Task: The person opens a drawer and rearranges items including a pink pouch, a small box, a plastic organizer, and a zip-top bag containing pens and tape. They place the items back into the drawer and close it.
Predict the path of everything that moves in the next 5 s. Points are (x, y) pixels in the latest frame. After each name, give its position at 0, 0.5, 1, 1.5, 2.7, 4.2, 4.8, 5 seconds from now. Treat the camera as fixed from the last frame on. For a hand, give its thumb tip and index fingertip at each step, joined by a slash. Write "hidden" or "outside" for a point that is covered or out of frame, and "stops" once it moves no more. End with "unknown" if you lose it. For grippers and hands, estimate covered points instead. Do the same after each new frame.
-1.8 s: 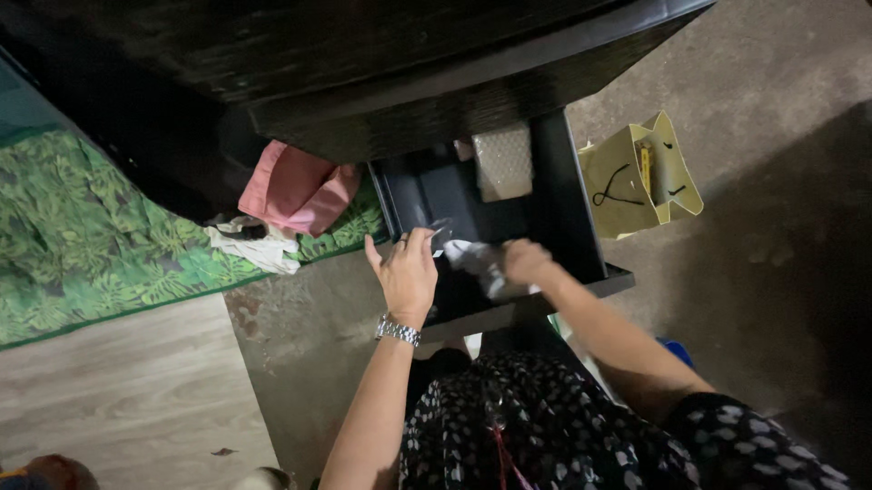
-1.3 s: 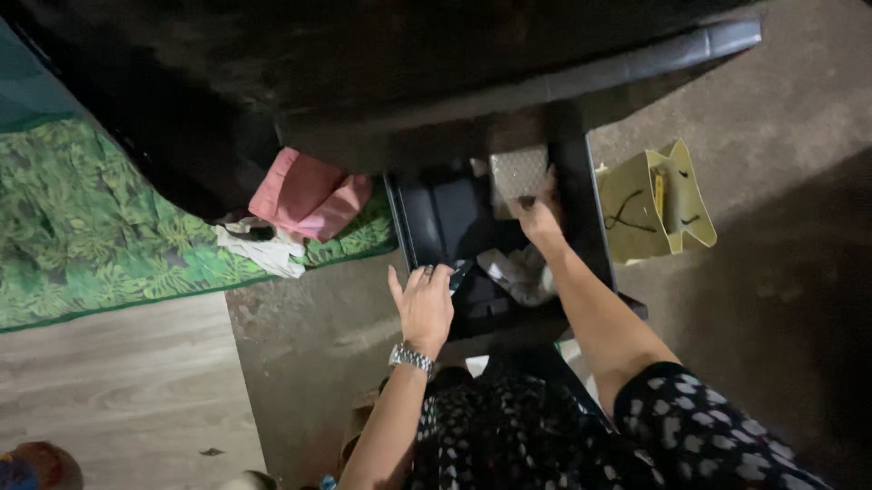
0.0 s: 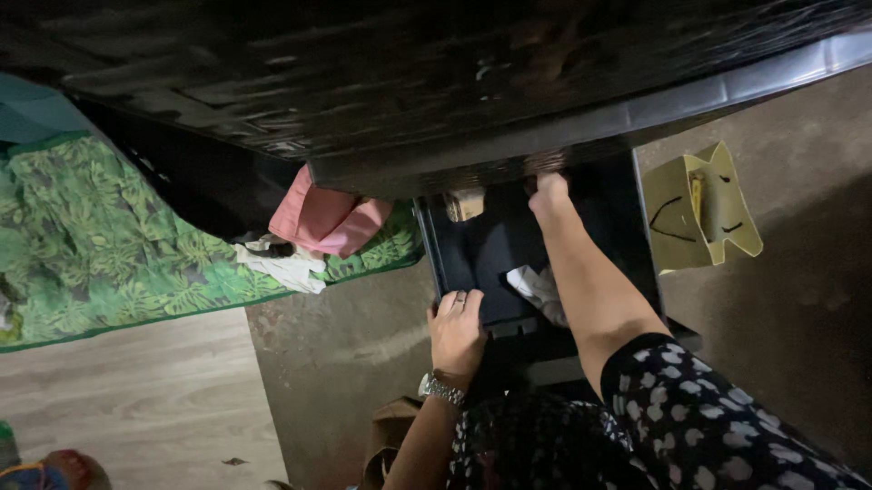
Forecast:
small clear zip bag: hidden hidden hidden (488, 291) (490, 290) (487, 305) (472, 309) (465, 306)
bubble-wrapped small box: (465, 204) (465, 204) (465, 204) (465, 204) (553, 178) hidden (538, 160) (538, 160)
flat pink plastic case: hidden (515, 189) (522, 188) (498, 186) (466, 180) stops
left hand: (474, 315)/(477, 295) (474, 307)/(479, 294) (472, 305)/(477, 294) (470, 308)/(477, 295) (478, 304)/(481, 296) (475, 305)/(478, 302) (453, 321)/(456, 311) (452, 313)/(454, 305)
right hand: (543, 148)/(535, 146) (544, 172)/(551, 169) (514, 189)/(521, 188) (490, 194)/(495, 182) (569, 158)/(574, 159) (551, 169)/(547, 174) (559, 296)/(559, 291) (540, 285)/(533, 261)

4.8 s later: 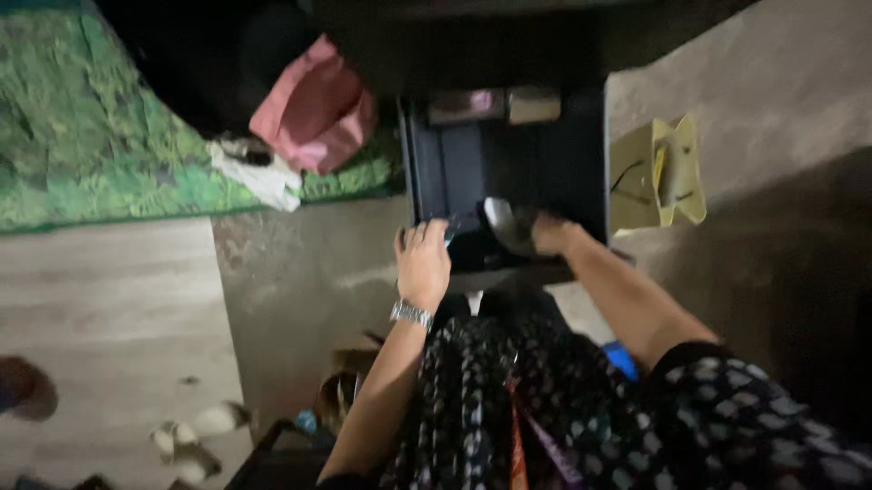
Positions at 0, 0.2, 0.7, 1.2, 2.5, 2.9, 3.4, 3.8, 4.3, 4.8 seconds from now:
white cloth rag: (512, 226) (517, 217) (583, 201) stops
small clear zip bag: (459, 226) (454, 221) (448, 219) hidden (459, 296) (451, 256) (440, 200) (455, 204) (437, 187) hidden
pink fabric pouch: (315, 110) (315, 110) (315, 110) (315, 110) (258, 219) (619, 222) (524, 159) (502, 172) (491, 158) (497, 166)
left hand: (439, 236)/(443, 227) (439, 226)/(442, 219) (437, 230)/(438, 217) (440, 236)/(440, 220) (461, 253)/(457, 230) (455, 238)/(447, 207) (439, 214)/(438, 209) (446, 216)/(441, 193) (479, 188)/(464, 191) (490, 190)/(469, 203)
right hand: (536, 241)/(535, 237) (522, 221)/(518, 199) (536, 56)/(537, 65) (404, 138)/(398, 127) (370, 225)/(348, 182) (692, 216)/(678, 194) (566, 142)/(561, 143) (506, 173)/(521, 158) (485, 205)/(491, 170) (506, 108)/(503, 108)

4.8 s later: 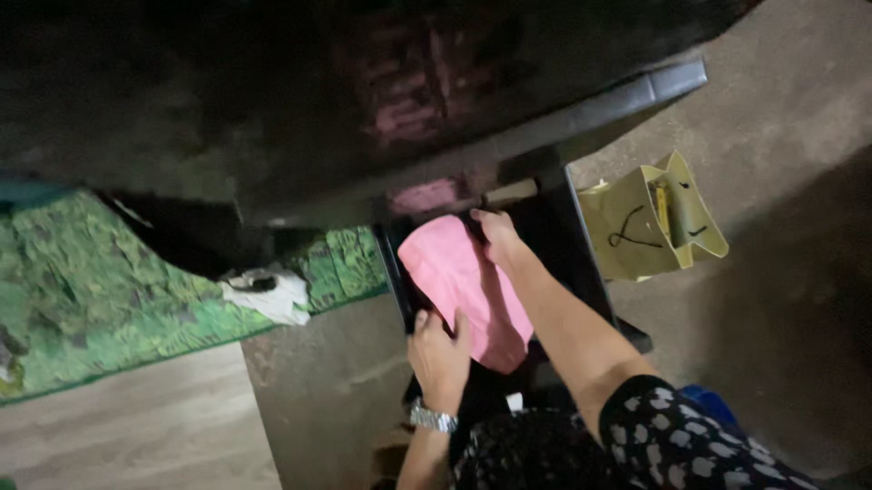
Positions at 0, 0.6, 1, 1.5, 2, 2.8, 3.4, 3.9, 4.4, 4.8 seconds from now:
small clear zip bag: hidden hidden hidden hidden hidden hidden hidden (447, 354) (455, 334) (461, 319)
flat pink plastic case: (439, 201) (464, 209) (497, 214) (501, 266) (492, 255) (484, 257) (503, 249) (525, 241) (464, 249) (481, 240)
pink fabric pouch: (463, 289) (462, 289) (460, 293) (449, 282) (442, 281) (445, 282) (448, 261) (439, 275) (435, 259) (444, 267)
left hand: (462, 312)/(446, 325) (458, 315)/(450, 314) (454, 304)/(444, 306) (439, 276)/(425, 281) (463, 313)/(432, 297) (467, 321)/(452, 312) (441, 267)/(417, 257) (452, 340)/(437, 328) (451, 267)/(422, 234) (440, 282)/(410, 245)
right hand: (471, 209)/(469, 208) (467, 182)/(467, 184) (536, 225)/(535, 233) (540, 289)/(541, 303) (508, 266)/(516, 250) (487, 263)/(489, 240) (519, 250)/(520, 223) (555, 251)/(557, 219) (458, 223)/(466, 215) (492, 230)/(515, 211)

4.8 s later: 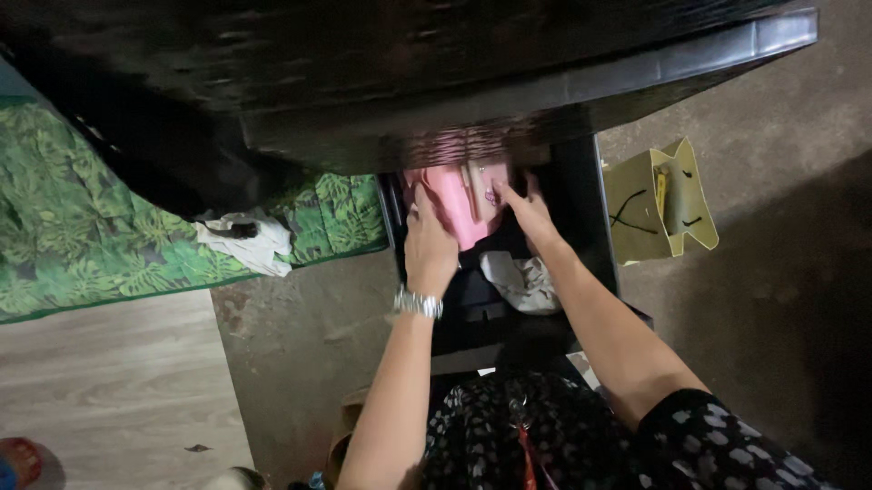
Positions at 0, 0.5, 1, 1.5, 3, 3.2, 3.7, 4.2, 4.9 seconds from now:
white cloth rag: (522, 282) (522, 282) (522, 282) (522, 282) (493, 277) (478, 284) stops
small clear zip bag: (459, 256) (467, 242) (464, 232) (463, 236) (451, 243) (452, 250) (382, 196) (303, 288) (308, 140)
flat pink plastic case: (485, 189) (486, 159) (474, 166) (492, 158) hidden hidden hidden hidden hidden
black plastic drawer: (520, 103) (520, 103) (520, 103) (520, 103) (520, 103) (520, 103) (520, 104) (529, 172) (458, 232)
left hand: (440, 222)/(414, 180) (459, 253)/(448, 191) (453, 238)/(434, 184) (455, 238)/(418, 188) (435, 274)/(442, 237) (444, 264)/(446, 233) (379, 204)/(344, 141) (274, 285)/(261, 270) (310, 195)/(286, 141)
right hand: (498, 179)/(522, 164) (528, 140)/(518, 136) (514, 155)/(512, 157) (520, 140)/(517, 135) (518, 276)/(511, 256) (501, 208)/(500, 196) (500, 146)/(498, 138) (510, 228)/(514, 218) (512, 286)/(501, 283)

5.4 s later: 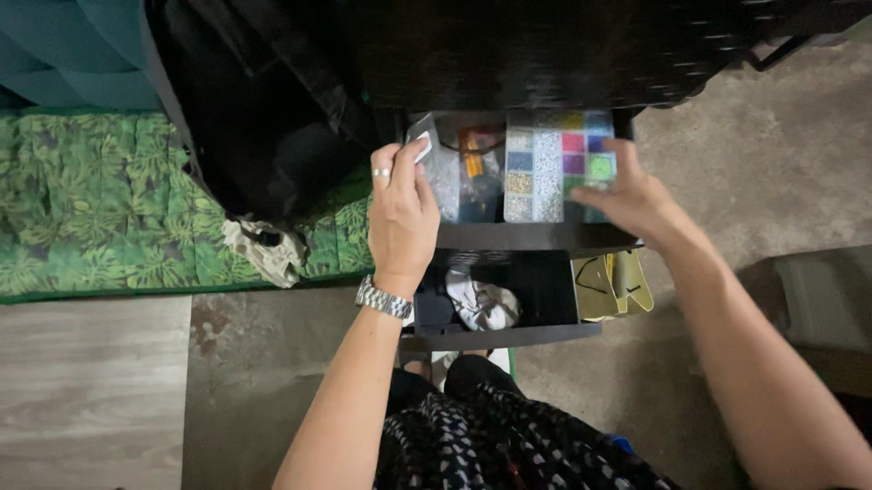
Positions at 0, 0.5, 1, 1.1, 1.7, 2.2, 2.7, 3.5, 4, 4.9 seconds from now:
small clear zip bag: (426, 144) (438, 169) (442, 158) (443, 161) (452, 158) (488, 174) (494, 171) (508, 113) (507, 115) (500, 117)
black plastic drawer: (518, 191) (518, 191) (518, 191) (518, 191) (518, 191) (536, 188) (534, 174) (547, 153) (549, 161) (549, 160)
organizer box of colorful beads: (559, 167) (559, 167) (589, 178) (594, 192) (612, 352) (547, 329) (481, 278) (499, 270) (494, 271) (485, 287)
left hand: (418, 167)/(421, 143) (425, 180)/(423, 146) (425, 177)/(423, 150) (426, 173)/(424, 155) (437, 163)/(430, 163) (471, 175)/(470, 168) (473, 179)/(470, 172) (485, 115)/(481, 111) stops
right hand: (571, 196)/(609, 144) (588, 172)/(608, 130) (635, 190)/(636, 151) (647, 213)/(651, 169) (671, 366)/(646, 333) (585, 344)/(571, 334) (502, 271)/(491, 268) (512, 287)/(503, 282) (462, 290)/(457, 283) (487, 339)/(492, 334)

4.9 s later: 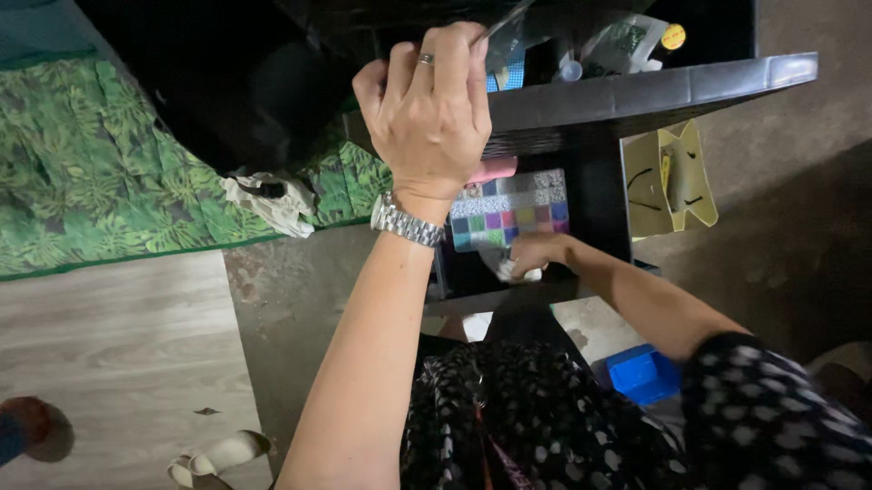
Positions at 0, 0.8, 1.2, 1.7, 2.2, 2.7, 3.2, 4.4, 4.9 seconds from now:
white cloth rag: (510, 264) (513, 188) (522, 177) (531, 178) (531, 178) hidden hidden hidden hidden
small clear zip bag: (505, 30) (502, 19) (507, 24) (491, 23) (479, 62) (473, 170) (484, 154) (487, 158) (452, 166)
black plastic drawer: (579, 75) (579, 75) (579, 75) (579, 75) (582, 109) (558, 163) (552, 149) stops
clear compartment organizer box: hidden hidden hidden hidden hidden hidden hidden (488, 72) (581, 195)
left hand: (481, 37)/(472, 30) (475, 37)/(469, 25) (477, 38)/(471, 32) (461, 50)/(455, 49) (452, 76)/(445, 84) (452, 182)/(446, 185) (448, 167)/(446, 173) (434, 168)/(431, 163) (432, 165)/(421, 158)
right hand: (518, 276)/(524, 269) (533, 196)/(526, 185) (542, 165)/(542, 157) (546, 252)/(535, 229) (606, 157)/(627, 108) (600, 241)/(618, 196) (542, 42)/(539, 31) (577, 59)/(580, 114) (725, 262)/(677, 234)

